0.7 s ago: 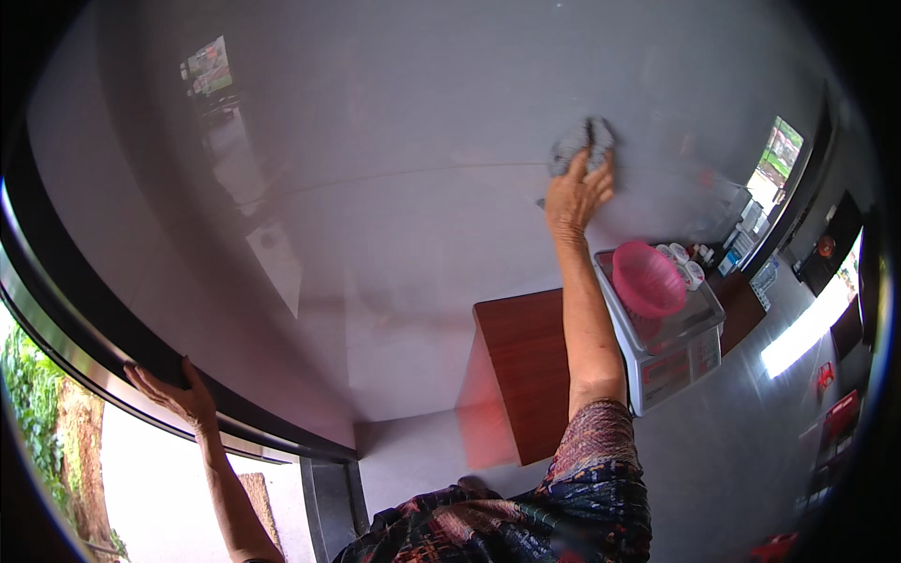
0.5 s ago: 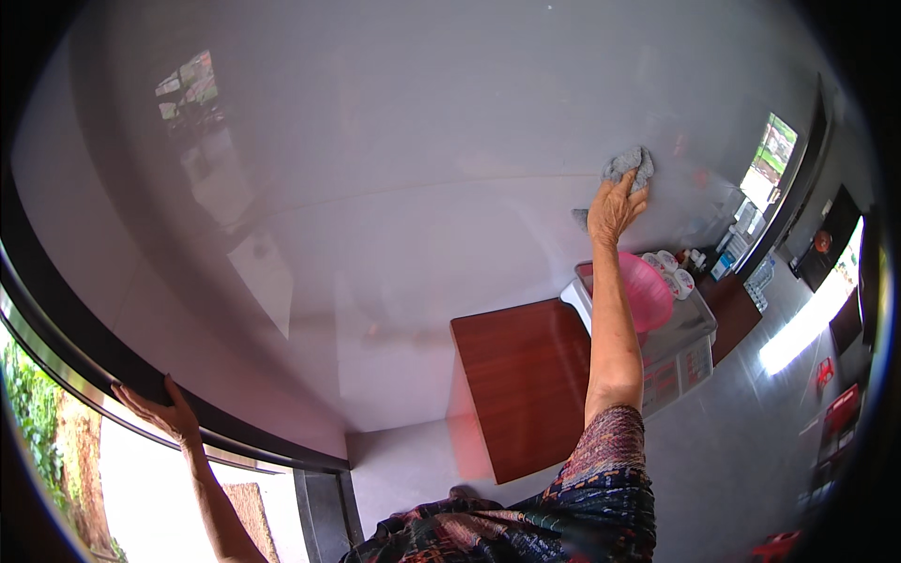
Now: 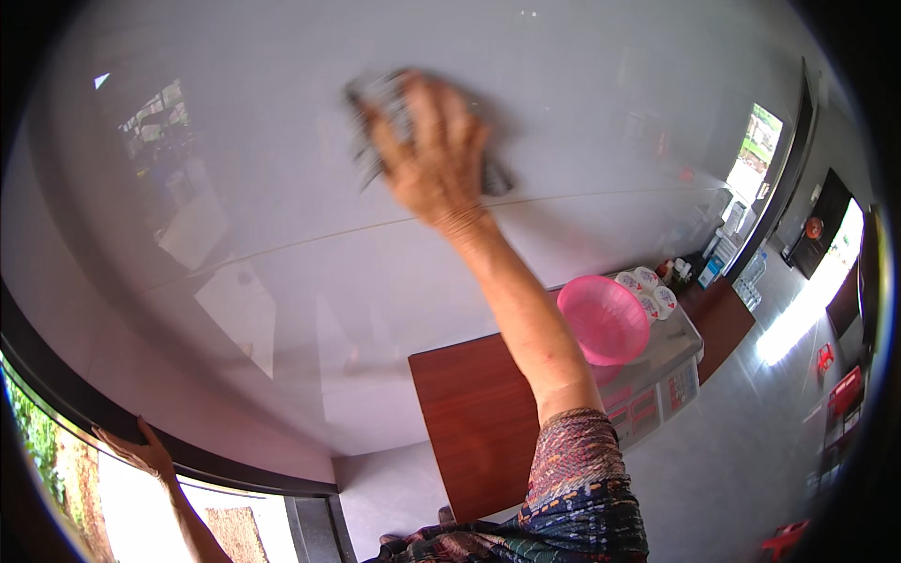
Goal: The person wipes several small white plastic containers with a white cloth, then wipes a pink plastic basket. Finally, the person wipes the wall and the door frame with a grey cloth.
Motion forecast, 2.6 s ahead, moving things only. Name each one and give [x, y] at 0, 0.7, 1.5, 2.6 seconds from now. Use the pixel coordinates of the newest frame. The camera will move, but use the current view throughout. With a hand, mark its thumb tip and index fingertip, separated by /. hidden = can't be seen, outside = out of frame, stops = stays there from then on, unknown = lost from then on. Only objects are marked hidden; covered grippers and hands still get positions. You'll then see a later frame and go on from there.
grey cloth: [408, 124] [638, 126] [611, 108] [387, 263]
right hand: [392, 139]/[379, 107] [609, 101]/[641, 99] [572, 115]/[604, 91] [365, 280]/[386, 248]

